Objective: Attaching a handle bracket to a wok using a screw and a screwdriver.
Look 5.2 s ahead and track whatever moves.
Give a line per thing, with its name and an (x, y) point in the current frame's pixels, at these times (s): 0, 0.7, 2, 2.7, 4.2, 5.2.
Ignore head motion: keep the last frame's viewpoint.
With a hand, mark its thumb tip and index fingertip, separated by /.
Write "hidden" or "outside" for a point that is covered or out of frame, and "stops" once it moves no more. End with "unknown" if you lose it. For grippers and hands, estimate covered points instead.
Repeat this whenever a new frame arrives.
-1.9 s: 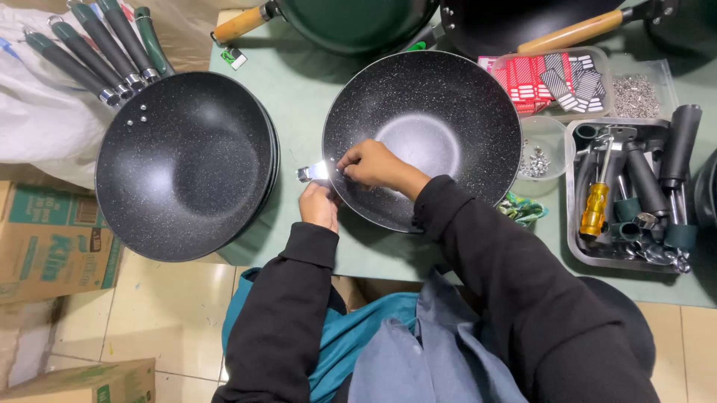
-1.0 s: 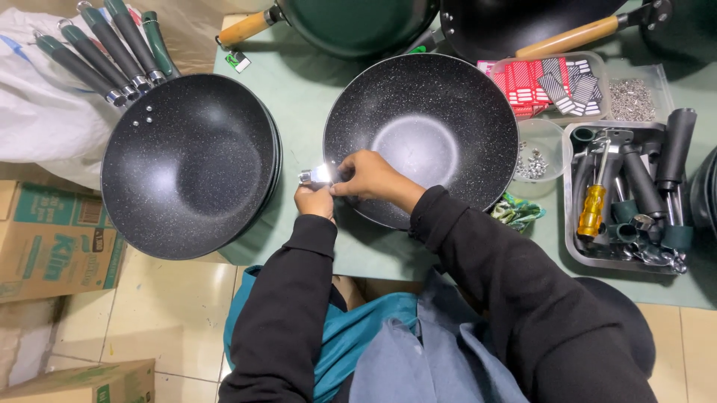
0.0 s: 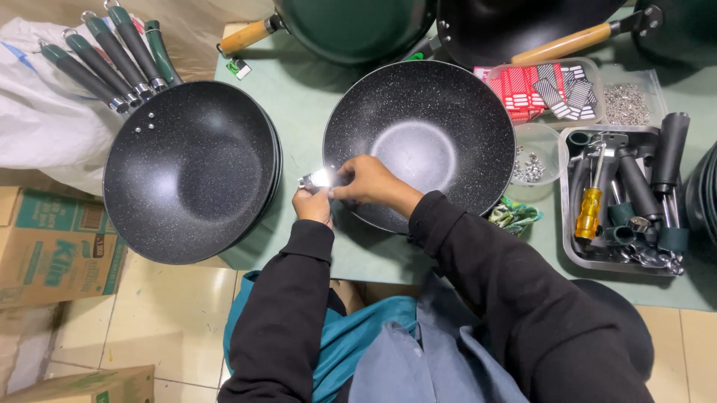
right hand: (331, 198)/(339, 180) (334, 195)/(339, 177) (342, 179)/(341, 175) (341, 180)/(339, 176) (327, 192)/(337, 180) (355, 221)/(335, 185)

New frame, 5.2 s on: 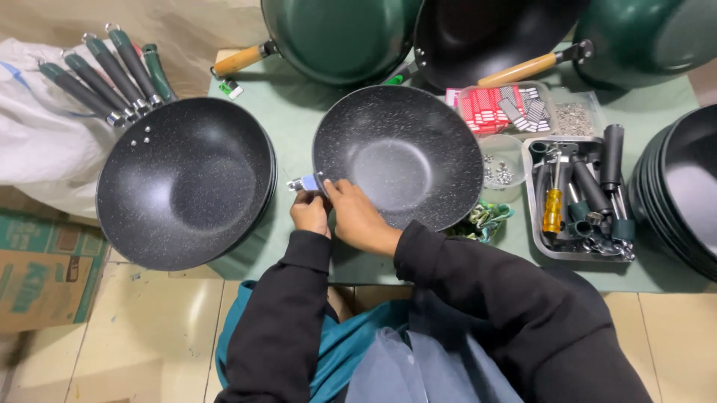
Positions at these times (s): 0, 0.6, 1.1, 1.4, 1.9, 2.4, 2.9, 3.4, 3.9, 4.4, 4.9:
speckled black wok with green exterior: (398, 160) (397, 124) (435, 117) (427, 123) (404, 148) (404, 146) (402, 148) (402, 149) stops
shiny metal handle bracket: (304, 184) (334, 127) (477, 59) (480, 62) (479, 111) stops
left hand: (325, 192)/(321, 184) (333, 138)/(335, 147) (450, 69)/(448, 71) (455, 72)/(453, 77) (456, 114)/(454, 114) (450, 111)/(455, 110) (451, 115)/(452, 113) (447, 115)/(452, 114) (451, 122)/(450, 106) (449, 121)/(449, 114) (448, 121)/(450, 114)
right hand: (348, 217)/(329, 185) (368, 186)/(347, 144) (449, 133)/(448, 102) (455, 129)/(453, 102) (458, 138)/(460, 131) (457, 138)/(457, 127) (454, 138)/(453, 125) (453, 142)/(450, 129) (451, 145)/(447, 130) stops

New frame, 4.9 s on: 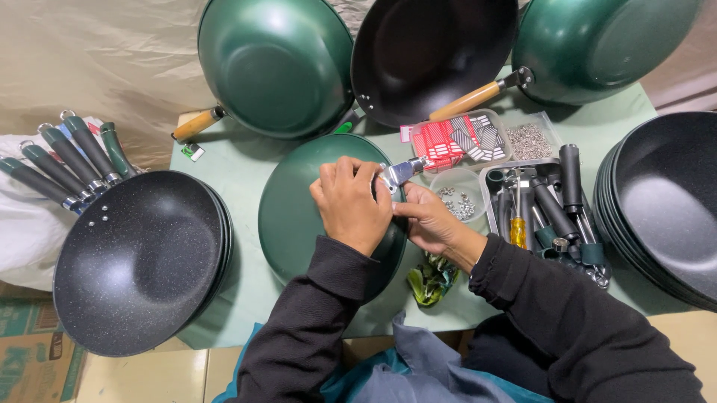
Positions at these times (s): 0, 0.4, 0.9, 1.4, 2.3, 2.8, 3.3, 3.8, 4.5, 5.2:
speckled black wok with green exterior: (332, 218) (331, 218) (331, 219) (331, 219) (329, 218) (329, 218) (329, 218) (329, 219) (327, 220) (308, 215)
shiny metal handle bracket: (400, 172) (400, 172) (400, 173) (400, 173) (398, 174) (397, 175) (398, 175) (396, 175) (397, 176) (319, 177)
left hand: (376, 184)/(376, 178) (375, 184)/(375, 178) (382, 183)/(374, 180) (377, 185)/(374, 181) (367, 179)/(372, 178) (371, 177)/(372, 178) (377, 183)/(373, 176) (367, 179)/(372, 175) (372, 181)/(372, 182) (296, 186)/(295, 189)
right hand: (385, 205)/(380, 185) (385, 206)/(380, 186) (385, 206)/(381, 188) (385, 207)/(380, 188) (384, 207)/(379, 188) (384, 209)/(379, 190) (384, 208)/(379, 189) (382, 208)/(377, 186) (381, 209)/(375, 185) (315, 260)/(313, 234)

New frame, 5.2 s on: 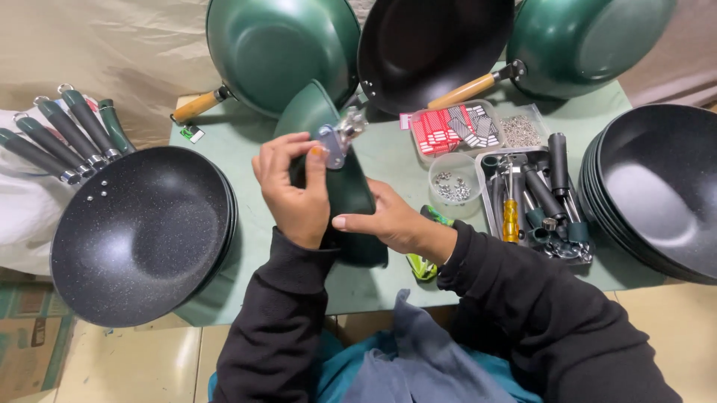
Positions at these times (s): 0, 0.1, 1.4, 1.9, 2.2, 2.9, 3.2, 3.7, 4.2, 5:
speckled black wok with green exterior: (327, 175) (327, 177) (327, 197) (328, 197) (329, 198) (330, 195) (333, 194) stops
shiny metal handle bracket: (341, 137) (325, 145) (241, 245) (243, 241) (243, 242) (244, 241) (246, 238) stops
left hand: (319, 144)/(317, 148) (308, 157)/(305, 160) (259, 243)/(258, 243) (264, 229)/(265, 234) (264, 232)/(264, 237) (265, 232)/(262, 238) (269, 224)/(266, 231) (269, 223)/(266, 231) (273, 226)/(265, 233) (276, 233)/(273, 228)
right hand: (331, 220)/(329, 197) (327, 229)/(318, 191) (374, 178)/(368, 175) (436, 189)/(434, 189) (438, 184)/(436, 186) (459, 165)/(455, 166) (451, 178)/(448, 178) (450, 177)/(451, 180) (457, 164)/(459, 168) (275, 226)/(274, 225)

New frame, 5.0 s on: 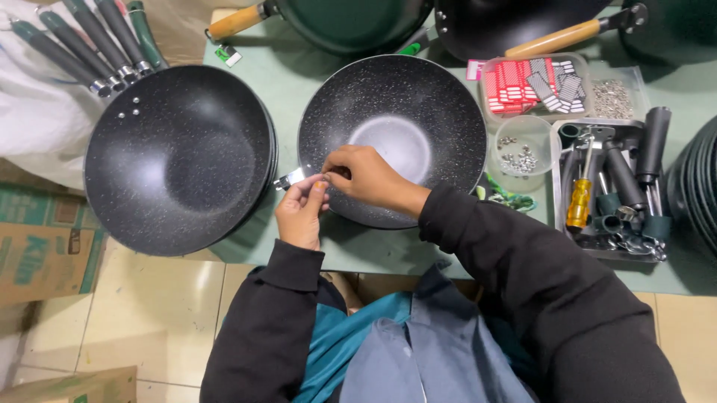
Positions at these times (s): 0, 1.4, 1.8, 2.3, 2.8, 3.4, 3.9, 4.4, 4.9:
left hand: (323, 182)/(319, 177) (306, 198)/(306, 194) (309, 198)/(307, 196) (311, 192)/(309, 189) (309, 193)/(306, 192) (309, 192)/(307, 190) (310, 191)/(307, 189) (307, 194)/(305, 191) (310, 193)/(311, 192)
right hand: (327, 176)/(325, 174) (332, 182)/(326, 180) (325, 189)/(322, 186) (328, 185)/(326, 181) (317, 187)/(315, 182) (319, 187)/(316, 183) (319, 187)/(316, 184) (316, 209)/(316, 184) (328, 221)/(316, 185)

